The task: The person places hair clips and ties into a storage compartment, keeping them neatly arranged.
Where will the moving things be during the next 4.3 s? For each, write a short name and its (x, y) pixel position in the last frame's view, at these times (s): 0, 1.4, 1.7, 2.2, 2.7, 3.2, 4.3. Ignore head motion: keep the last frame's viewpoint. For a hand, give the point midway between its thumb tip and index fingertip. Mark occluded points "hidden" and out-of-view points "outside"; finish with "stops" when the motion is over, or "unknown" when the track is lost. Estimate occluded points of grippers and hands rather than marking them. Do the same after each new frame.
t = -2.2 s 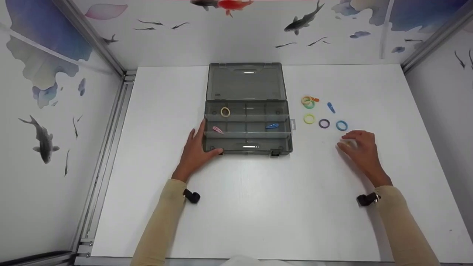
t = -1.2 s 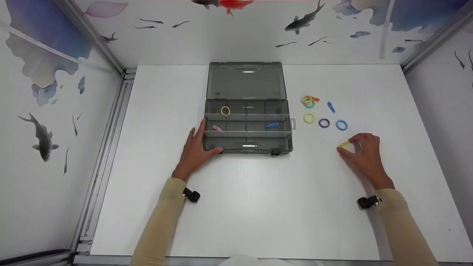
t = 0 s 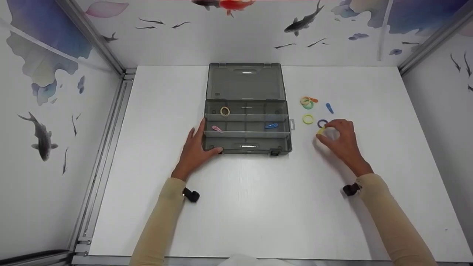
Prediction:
yellow hair clip: (321, 131) (286, 124) (277, 123) (265, 122) (257, 123) (253, 125) (256, 128)
right hand: (323, 133) (289, 125) (280, 125) (268, 125) (259, 125) (257, 125) (268, 125)

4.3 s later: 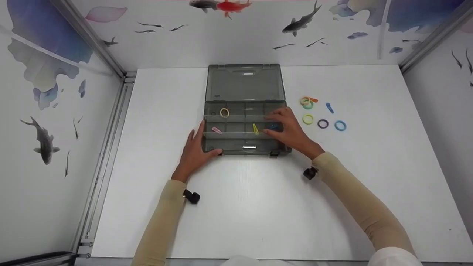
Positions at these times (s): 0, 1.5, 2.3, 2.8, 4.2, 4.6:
right hand: (267, 126) (304, 124) (321, 123) (324, 123) stops

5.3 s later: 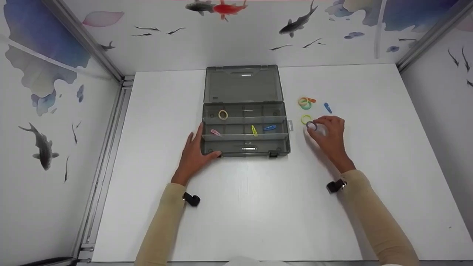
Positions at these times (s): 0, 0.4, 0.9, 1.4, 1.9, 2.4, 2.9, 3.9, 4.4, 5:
purple hair tie: (311, 126) (301, 125) (293, 124) (287, 121) (282, 117) (280, 110) (278, 109) (274, 114) stops
right hand: (312, 127) (303, 128) (295, 126) (288, 123) (285, 119) (283, 112) (280, 111) (280, 110) (284, 116) (293, 120)

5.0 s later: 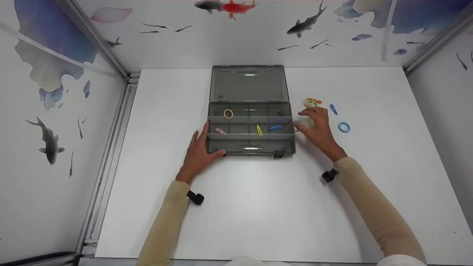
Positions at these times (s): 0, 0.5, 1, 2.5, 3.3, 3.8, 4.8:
right hand: (299, 121) (314, 120) (331, 119) (344, 125) stops

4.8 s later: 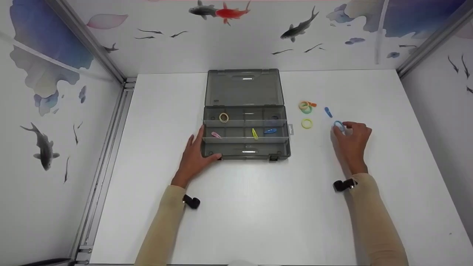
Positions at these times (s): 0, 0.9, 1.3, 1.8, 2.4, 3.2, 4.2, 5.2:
blue hair tie: (339, 126) (313, 119) (303, 116) (291, 116) (277, 119) (267, 112) (261, 117) (261, 118)
right hand: (341, 126) (314, 120) (305, 118) (293, 119) (281, 121) (270, 114) (266, 112) (281, 120)

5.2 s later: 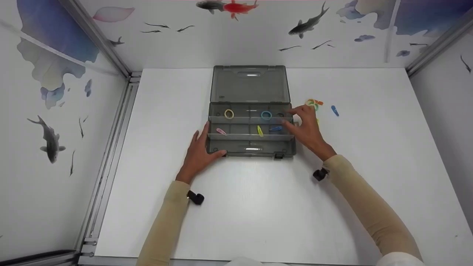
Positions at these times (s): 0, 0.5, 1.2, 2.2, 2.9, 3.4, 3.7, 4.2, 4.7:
yellow hair tie: (313, 121) (313, 121) (313, 121) (313, 121) (313, 122) (314, 123) (311, 123) (305, 120) (292, 123)
right hand: (287, 118) (295, 118) (312, 119) (315, 123) (315, 123) (316, 124) (315, 123) (308, 121) (295, 125)

